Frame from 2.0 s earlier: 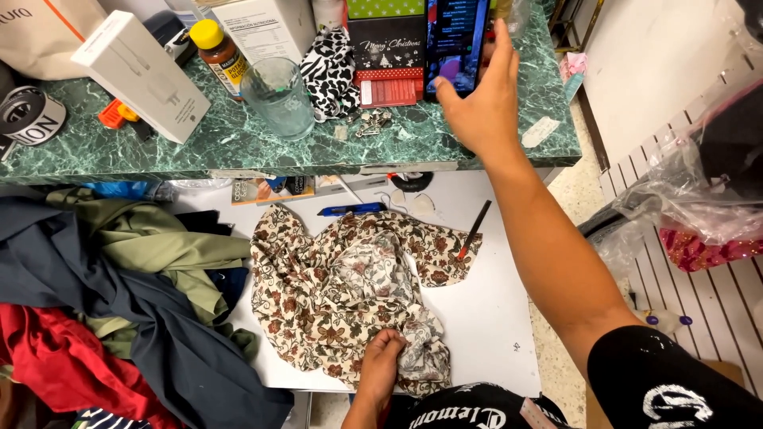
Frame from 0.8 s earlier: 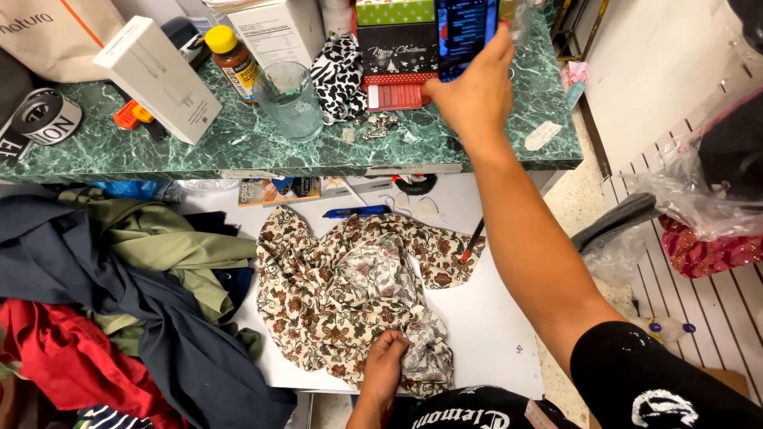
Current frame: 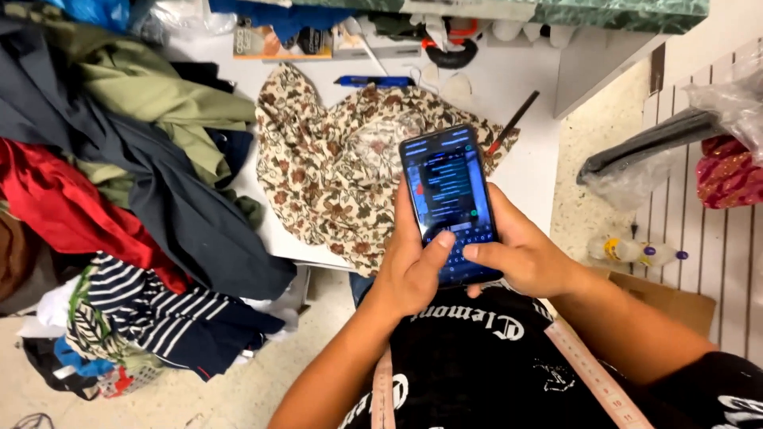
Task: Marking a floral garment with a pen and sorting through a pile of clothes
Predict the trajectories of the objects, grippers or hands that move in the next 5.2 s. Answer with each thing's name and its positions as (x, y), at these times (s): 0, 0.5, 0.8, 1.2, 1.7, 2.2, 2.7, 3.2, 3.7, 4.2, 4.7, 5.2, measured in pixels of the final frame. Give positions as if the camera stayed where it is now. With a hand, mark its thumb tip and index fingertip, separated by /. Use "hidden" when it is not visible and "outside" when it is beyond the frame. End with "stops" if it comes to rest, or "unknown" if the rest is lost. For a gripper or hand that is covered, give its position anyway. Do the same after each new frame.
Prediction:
black smartphone: (451, 207) (474, 215) (467, 213) (460, 214) stops
left hand: (450, 235)/(409, 165) (470, 278)/(435, 180) (455, 293)/(439, 190) (444, 279)/(426, 182) (446, 289)/(428, 185) (450, 291)/(427, 184) (453, 277)/(425, 186) (441, 292)/(423, 190) (457, 270)/(428, 187) (443, 274)/(422, 191) stops
right hand: (468, 254)/(450, 189) (493, 271)/(471, 194) (490, 267)/(466, 195) (476, 273)/(460, 188) (489, 277)/(452, 195) (496, 271)/(456, 194) (487, 272)/(455, 195) (470, 284)/(457, 195) (482, 273)/(459, 194) (473, 279)/(457, 198) (466, 285)/(455, 199) (466, 285)/(456, 199)

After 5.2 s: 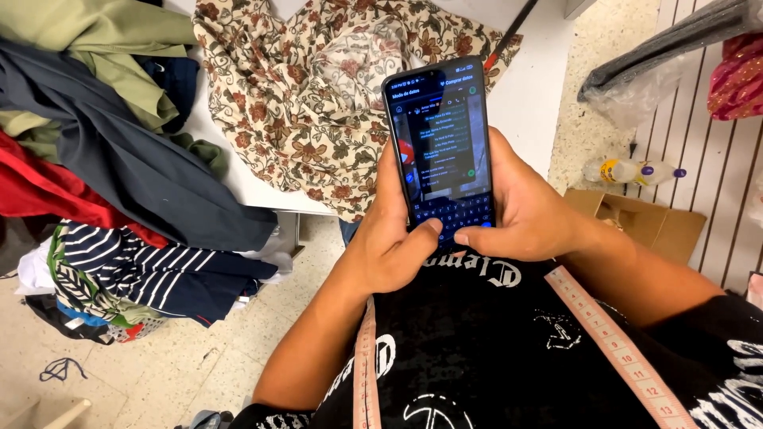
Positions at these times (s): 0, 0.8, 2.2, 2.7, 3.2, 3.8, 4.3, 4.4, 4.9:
right hand: (454, 235)/(441, 133) (467, 222)/(444, 133) (471, 184)/(430, 135) (467, 179)/(441, 134) (451, 228)/(433, 131) (469, 213)/(441, 132) (467, 215)/(441, 134) (456, 221)/(440, 133) (446, 225)/(431, 131)

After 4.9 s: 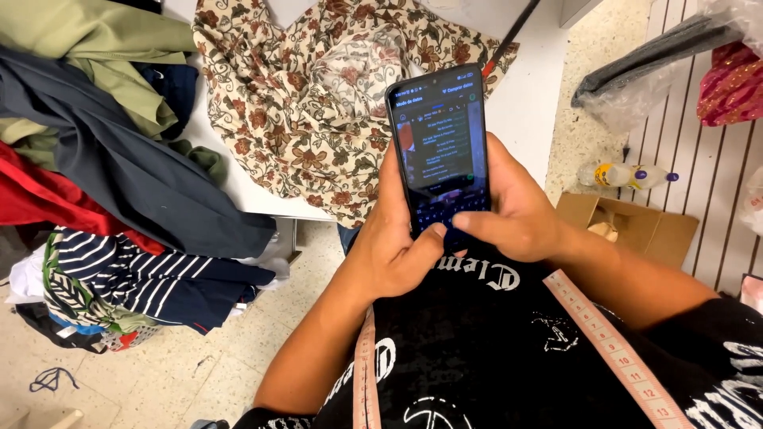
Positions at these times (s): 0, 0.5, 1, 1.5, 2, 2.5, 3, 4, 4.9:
right hand: (449, 232)/(434, 139) (453, 233)/(441, 137) (469, 221)/(442, 135) (466, 225)/(446, 137) (457, 229)/(442, 136) (465, 224)/(443, 137) (463, 225)/(443, 138) (472, 215)/(444, 139) (459, 233)/(443, 142)

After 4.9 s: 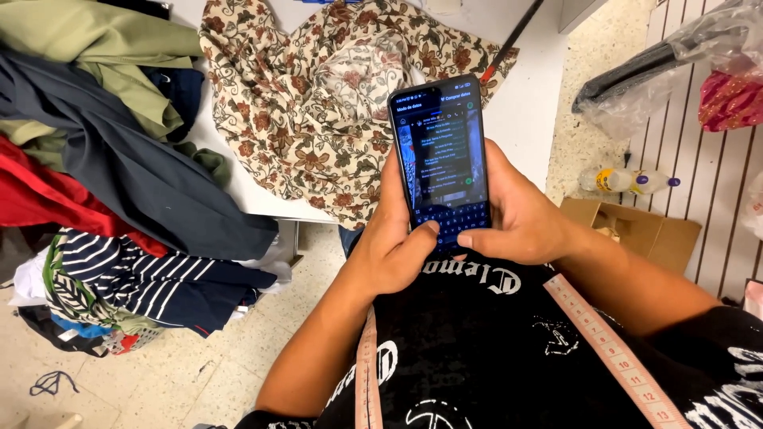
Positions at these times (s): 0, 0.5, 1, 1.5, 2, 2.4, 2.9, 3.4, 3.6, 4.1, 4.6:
left hand: (430, 227)/(402, 131) (435, 243)/(408, 139) (428, 243)/(406, 142) (429, 251)/(406, 139) (428, 246)/(406, 139) (437, 242)/(408, 132) (428, 246)/(406, 134) (432, 242)/(409, 135) (428, 239)/(406, 136) (435, 235)/(416, 134) (435, 246)/(412, 137)
right hand: (459, 234)/(443, 144) (452, 217)/(438, 140) (454, 231)/(441, 147) (476, 221)/(446, 145) (480, 223)/(448, 144) (463, 230)/(442, 143) (484, 218)/(446, 147) (467, 221)/(442, 145) (456, 237)/(442, 146) (474, 217)/(445, 146) (468, 233)/(448, 143)

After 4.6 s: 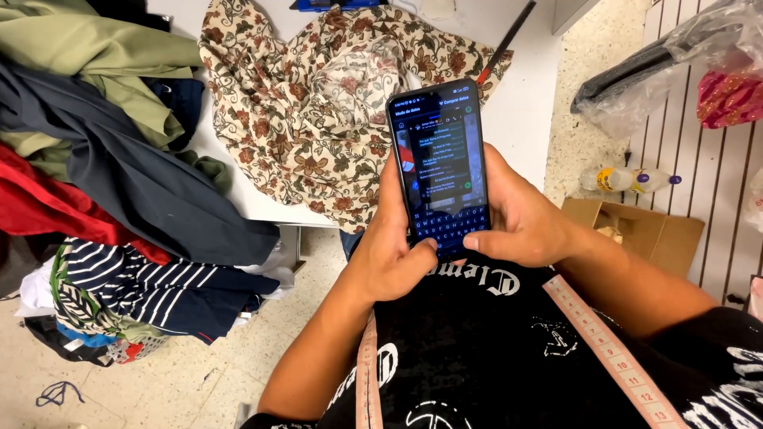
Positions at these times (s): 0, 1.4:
left hand: (433, 247)/(407, 139) (435, 224)/(405, 135)

